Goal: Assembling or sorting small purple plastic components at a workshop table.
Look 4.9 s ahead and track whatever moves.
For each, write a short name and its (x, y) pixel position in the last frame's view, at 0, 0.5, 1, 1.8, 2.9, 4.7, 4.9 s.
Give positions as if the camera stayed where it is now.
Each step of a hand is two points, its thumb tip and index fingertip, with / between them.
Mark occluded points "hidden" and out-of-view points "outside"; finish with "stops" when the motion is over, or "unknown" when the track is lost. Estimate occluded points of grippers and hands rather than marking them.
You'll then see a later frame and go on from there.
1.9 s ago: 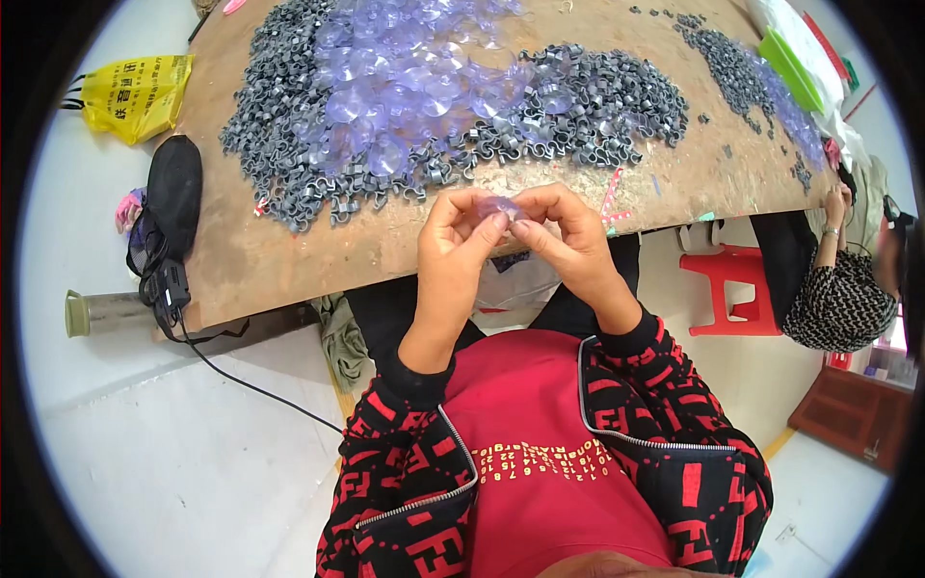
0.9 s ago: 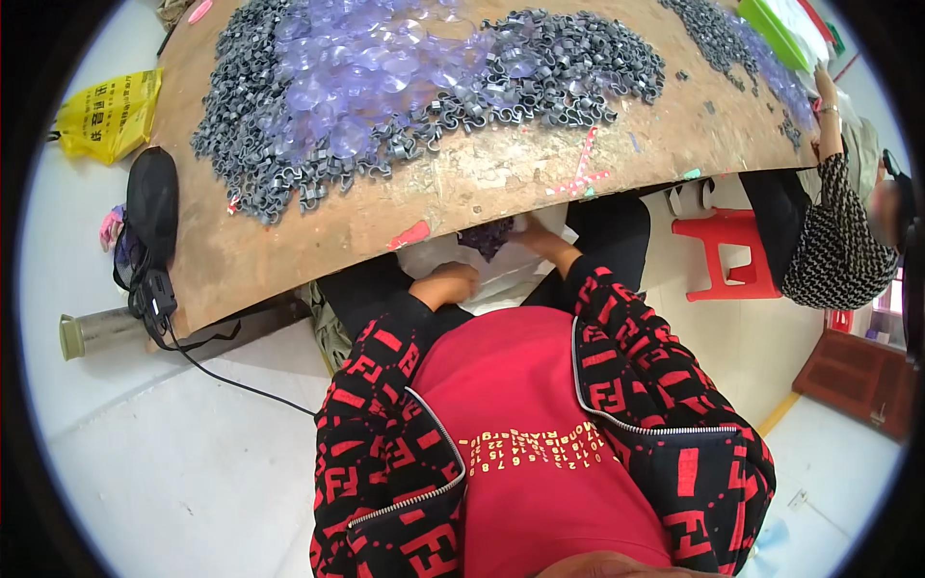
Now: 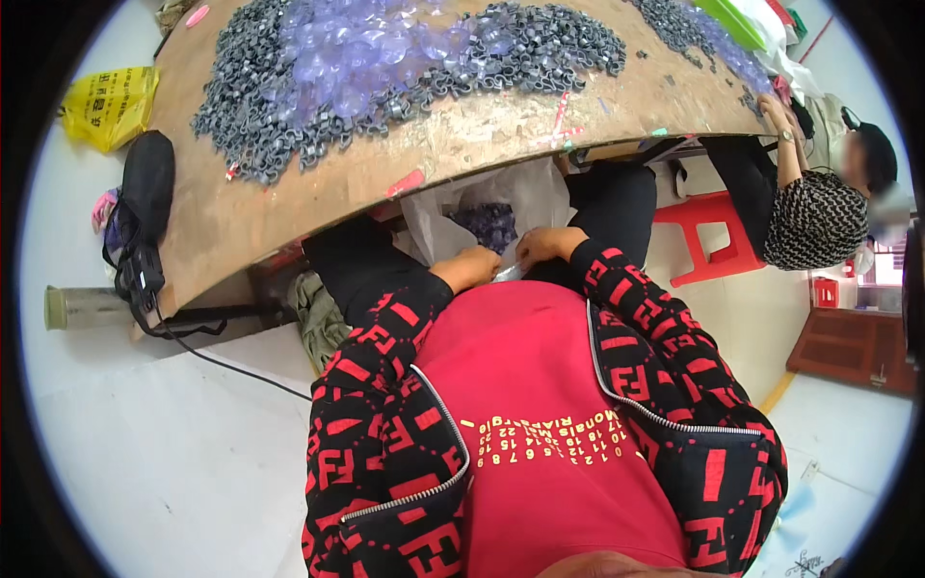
translucent purple suction cup: hidden hidden hidden (450, 129) (461, 126) hidden (463, 116)
left hand: (492, 276)/(493, 274) (499, 292)/(498, 286) (480, 260)/(473, 256) (448, 133)/(450, 121) (455, 129)/(449, 117) unknown
right hand: (522, 270)/(521, 265) (518, 292)/(530, 284) (494, 223)/(495, 212) (515, 43)/(506, 37) (491, 91)/(482, 78) (523, 74)/(516, 56) (524, 74)/(516, 56)

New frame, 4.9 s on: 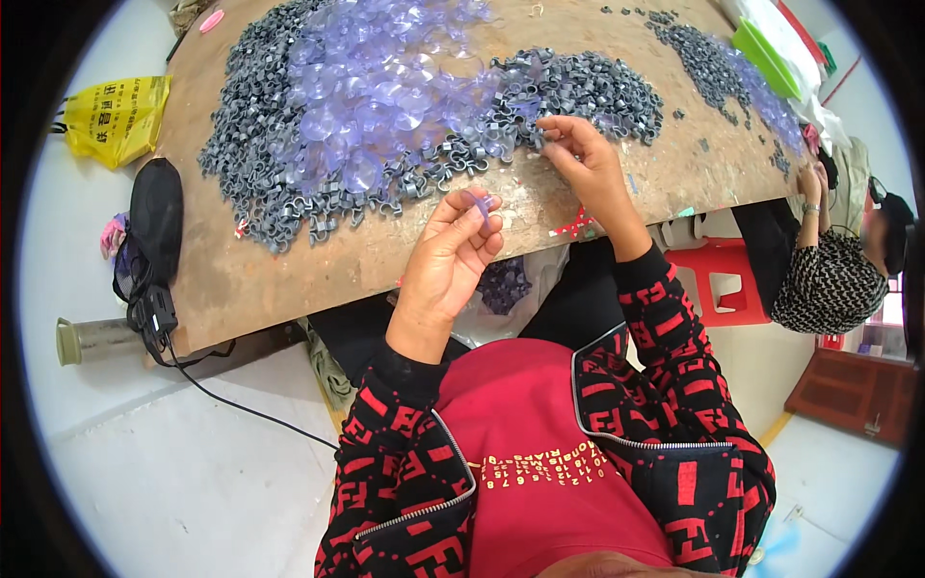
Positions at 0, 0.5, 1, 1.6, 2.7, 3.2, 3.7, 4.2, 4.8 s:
translucent purple suction cup: (481, 207) (495, 194) (487, 197) (493, 213) (498, 225) (493, 219) (492, 210) (499, 214) (473, 210)
small grey plastic clip: (542, 134) (514, 180) (512, 198) (510, 205) (509, 216) (514, 205) (514, 201) (515, 204) hidden
left hand: (474, 212)/(473, 197) (484, 199)/(485, 190) (480, 204)/(480, 191) (492, 213)/(494, 203) (491, 228)/(496, 211) (487, 220)/(494, 208) (484, 213)/(493, 205) (492, 218)/(496, 204) (465, 213)/(470, 200)
right hand: (550, 148)/(543, 125) (526, 183)/(517, 163) (522, 209)/(514, 184) (523, 214)/(513, 191) (520, 224)/(514, 203) (530, 212)/(522, 189) (525, 211)/(519, 190) (523, 216)/(514, 192) (519, 232)/(496, 209)

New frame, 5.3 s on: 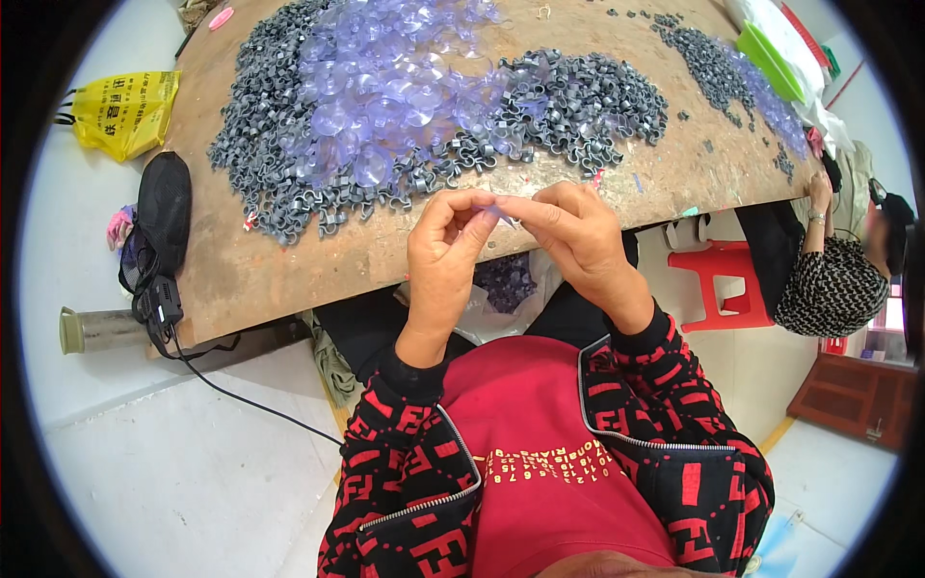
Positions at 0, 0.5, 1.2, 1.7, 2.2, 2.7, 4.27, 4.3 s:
translucent purple suction cup: (499, 214) (493, 208) (501, 219) (501, 220) (510, 226) (512, 226) (517, 273) (516, 271)
small grey plastic clip: hidden (511, 225) hidden hidden (528, 218) (521, 217) (531, 273) (530, 271)
left hand: (494, 214)/(488, 197) (492, 214)/(497, 207) (502, 222)/(499, 215) (501, 227)/(500, 218) (504, 231)/(500, 216) (506, 231)/(504, 220) (516, 275)/(517, 280) (516, 275)/(516, 278)
right hand: (537, 224)/(513, 201) (527, 232)/(511, 208) (526, 223)/(517, 211) (529, 222)/(523, 213) (542, 222)/(541, 203) (529, 225)/(538, 217) (541, 279)/(537, 262) (541, 276)/(536, 262)

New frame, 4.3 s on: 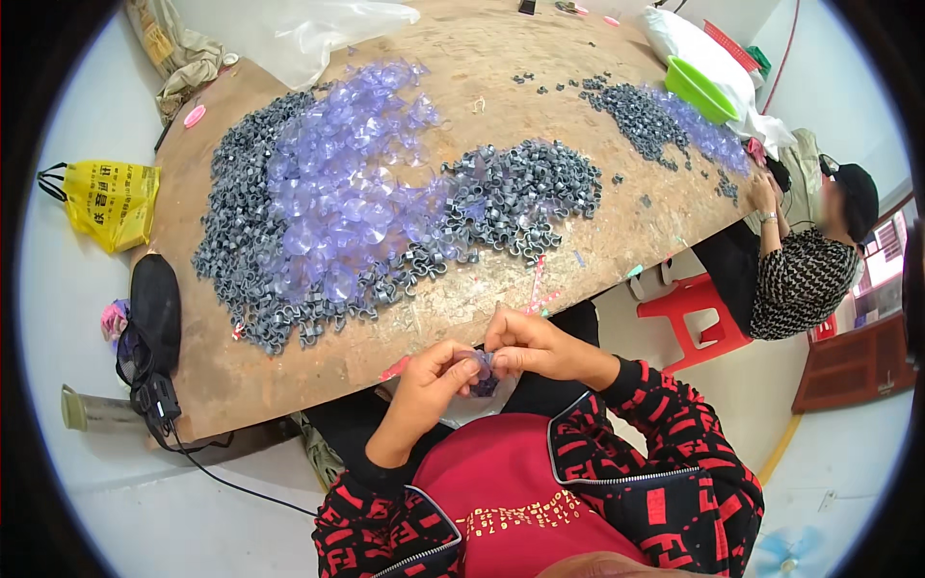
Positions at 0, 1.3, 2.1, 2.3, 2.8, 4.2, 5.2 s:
translucent purple suction cup: (476, 361) (480, 389) (489, 399) (488, 399) (489, 403) hidden hidden
small grey plastic clip: (487, 360) (488, 382) hidden hidden hidden hidden hidden
left hand: (476, 364)/(477, 367) (477, 388)/(479, 384) (486, 401)/(488, 400) (487, 401)/(491, 402) (488, 405)/(492, 403) (465, 384)/(462, 370) (348, 273)/(350, 255)
right hand: (496, 363)/(492, 351) (501, 387)/(501, 369) (508, 401)/(513, 381) (506, 399)/(514, 382) (508, 400)/(511, 386) (542, 250)/(539, 234) (525, 239)/(521, 238)

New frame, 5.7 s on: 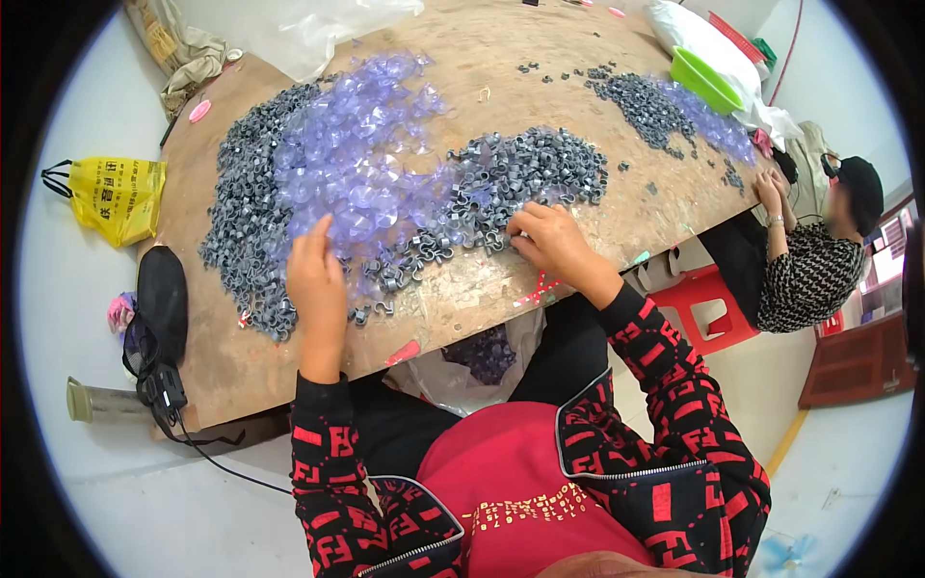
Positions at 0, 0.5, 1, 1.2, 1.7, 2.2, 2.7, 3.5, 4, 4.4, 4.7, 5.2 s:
translucent purple suction cup: hidden (435, 274) (473, 286) (463, 288) (464, 294) (468, 294) (475, 300) (454, 264) (468, 287) (453, 267) (464, 264) (471, 293)
small grey plastic clip: (513, 238) (480, 274) (485, 284) (482, 290) (479, 288) (486, 288) (513, 278) (477, 262) (478, 279) (491, 250) (481, 258) (486, 281)
left hand: (329, 254)/(332, 224) (419, 279)/(413, 254) (466, 302)/(476, 263) (455, 293)/(461, 266) (467, 294)/(466, 277) (470, 295)/(470, 279) (477, 302)/(475, 283) (447, 270)/(456, 252) (461, 285)/(464, 278) (444, 266)/(464, 269) (451, 268)/(465, 270) (462, 290)/(466, 279)
right hand: (518, 241)/(520, 234) (490, 269)/(481, 260) (491, 277)/(478, 270) (495, 287)/(485, 278) (491, 297)/(489, 279) (496, 300)/(493, 280) (514, 282)/(514, 267) (482, 274)/(483, 250) (491, 281)/(485, 261) (504, 252)/(485, 247) (490, 258)/(483, 250) (496, 283)/(487, 275)

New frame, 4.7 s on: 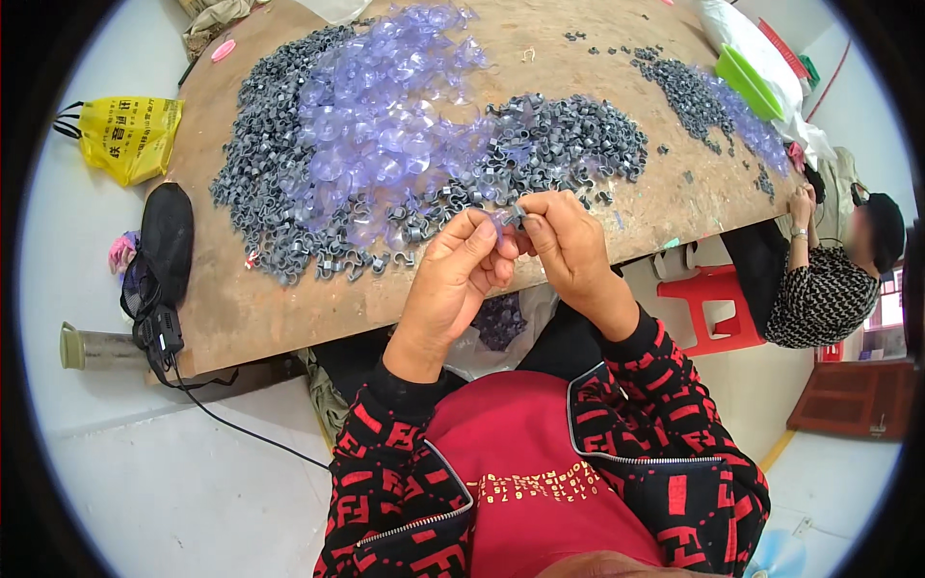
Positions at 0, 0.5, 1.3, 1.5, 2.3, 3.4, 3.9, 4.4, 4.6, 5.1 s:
translucent purple suction cup: (499, 221) (502, 253) (495, 233) (494, 229) (503, 231) stops
small grey plastic clip: (517, 217) (518, 242) (552, 218) (536, 219) (555, 208) (550, 212) (544, 218) (540, 222) (529, 234) (525, 226)
left hand: (484, 223)/(499, 227) (494, 248)/(498, 237) (489, 229)/(512, 232) (489, 226)/(511, 230) (493, 234)/(494, 222) stops
right hand: (527, 217)/(521, 208) (530, 245)/(520, 236) (561, 225)/(557, 214) (550, 228)/(545, 220) (569, 204)/(550, 206) (566, 209)/(549, 211) (560, 217)/(543, 220) (553, 225)/(537, 224) (542, 237)/(534, 230) (533, 231)/(533, 225)

